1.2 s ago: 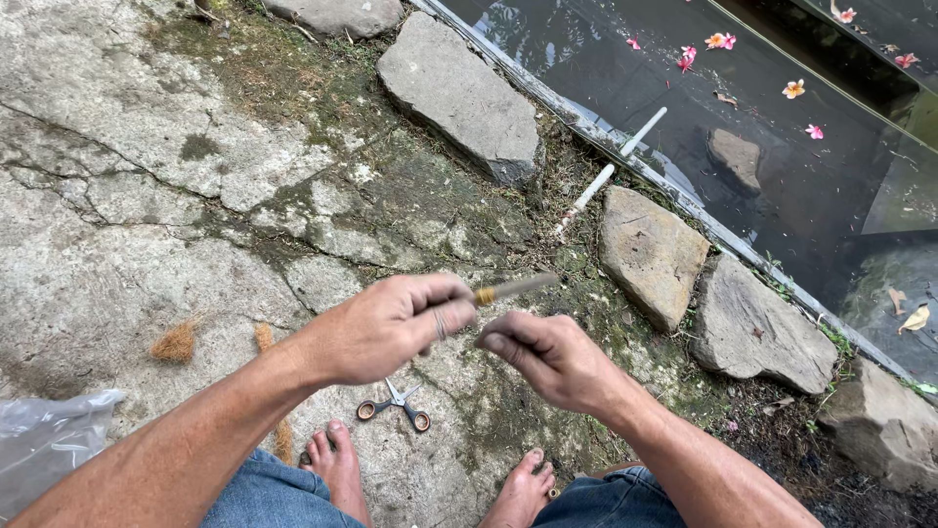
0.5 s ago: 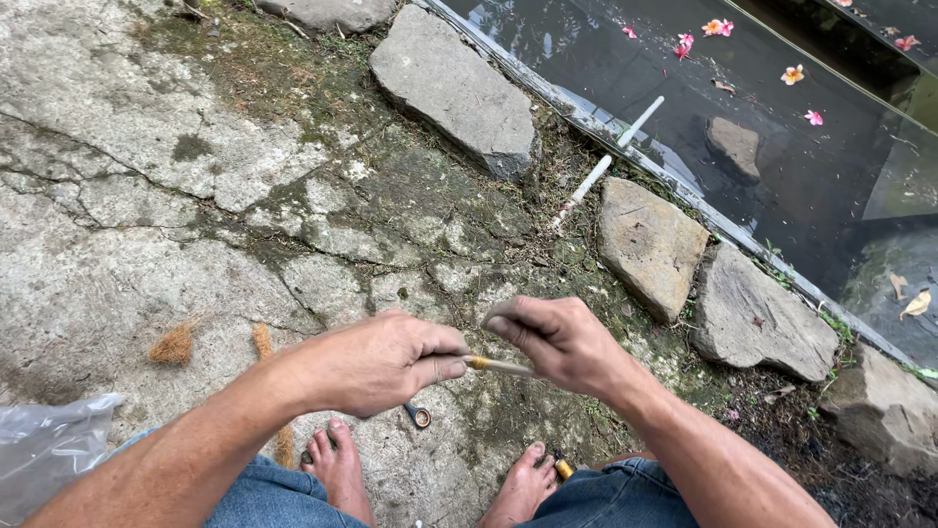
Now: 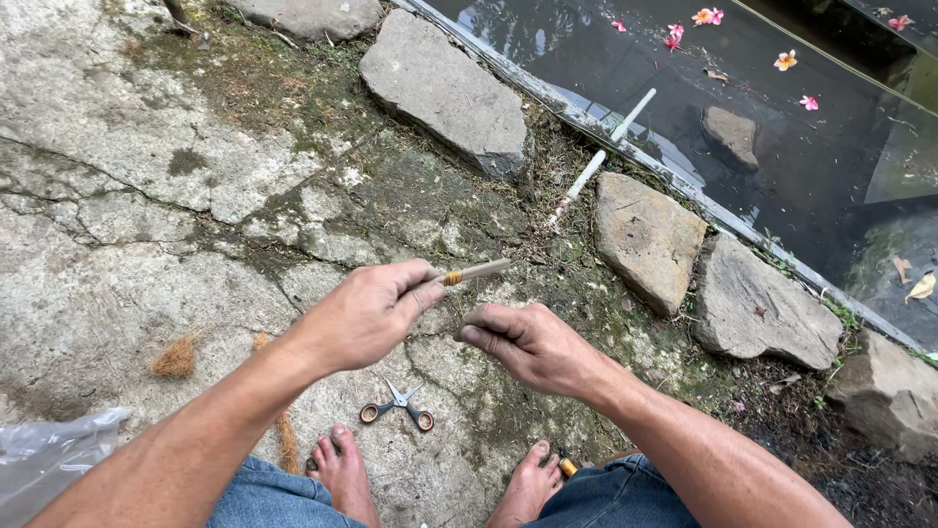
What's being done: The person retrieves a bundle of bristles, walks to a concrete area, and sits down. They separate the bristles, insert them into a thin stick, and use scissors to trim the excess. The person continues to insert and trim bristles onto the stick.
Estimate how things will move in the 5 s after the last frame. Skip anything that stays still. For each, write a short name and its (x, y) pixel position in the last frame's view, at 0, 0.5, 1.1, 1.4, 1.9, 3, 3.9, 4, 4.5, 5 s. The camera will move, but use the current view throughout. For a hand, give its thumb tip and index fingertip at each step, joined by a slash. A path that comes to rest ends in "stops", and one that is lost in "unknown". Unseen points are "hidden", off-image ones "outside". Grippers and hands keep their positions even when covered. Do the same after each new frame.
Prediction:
thin stick with thread-bound bristles: (462, 274) (466, 260) (484, 309) (480, 337) (452, 306) (462, 349) (470, 333) (459, 289) stops
spool of yellow thread: (567, 468) (575, 465) (583, 443) (587, 439) (584, 435) (572, 442) (563, 445) (561, 442) (562, 443) (548, 418)
left hand: (437, 299)/(434, 310) (440, 288)/(434, 305) (451, 314)/(454, 329) (450, 334)/(448, 345) (432, 317)/(424, 330) (438, 347)/(434, 358) (440, 335)/(429, 351) (432, 308)/(428, 322) (430, 303)/(430, 316) (426, 308)/(423, 319)
right hand: (471, 336)/(469, 340) (472, 319)/(460, 319) (482, 303)/(475, 306) (480, 311)/(472, 308) (476, 320)/(467, 316) (481, 307)/(474, 306) (475, 314)/(463, 315) (465, 328)/(456, 329) (463, 331)/(458, 332) (463, 345)/(457, 346)

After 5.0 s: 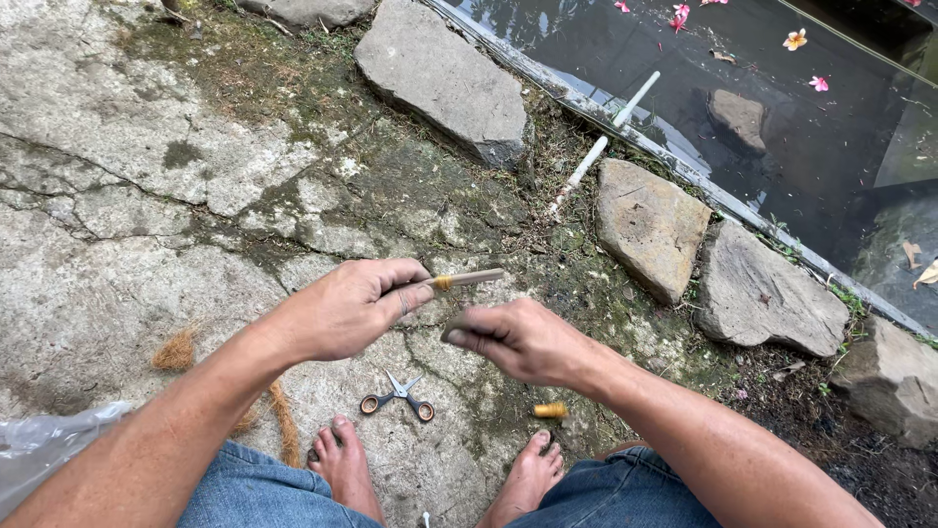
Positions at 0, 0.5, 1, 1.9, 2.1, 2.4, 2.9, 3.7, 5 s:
thin stick with thread-bound bristles: (453, 280) (441, 297) (445, 330) (460, 339) (447, 273) (469, 332) (462, 307) (467, 347) (463, 346)
spool of yellow thread: (550, 411) (541, 399) (546, 421) (546, 424) (547, 424) (542, 426) (538, 425) (523, 421) (504, 412)
left hand: (425, 301)/(422, 312) (421, 311)/(412, 323) (421, 332)/(408, 347) (434, 341)/(425, 354) (421, 297)/(417, 310) (436, 336)/(432, 346) (429, 322)/(428, 338) (432, 349)/(429, 360) (432, 348)/(430, 356)
right hand: (463, 337)/(457, 338) (463, 334)/(454, 326) (471, 318)/(464, 312) (472, 316)/(465, 315) (461, 335)/(456, 331) (467, 316)/(457, 311) (460, 329)/(464, 330) (477, 316)/(468, 315) (476, 317)/(468, 316)

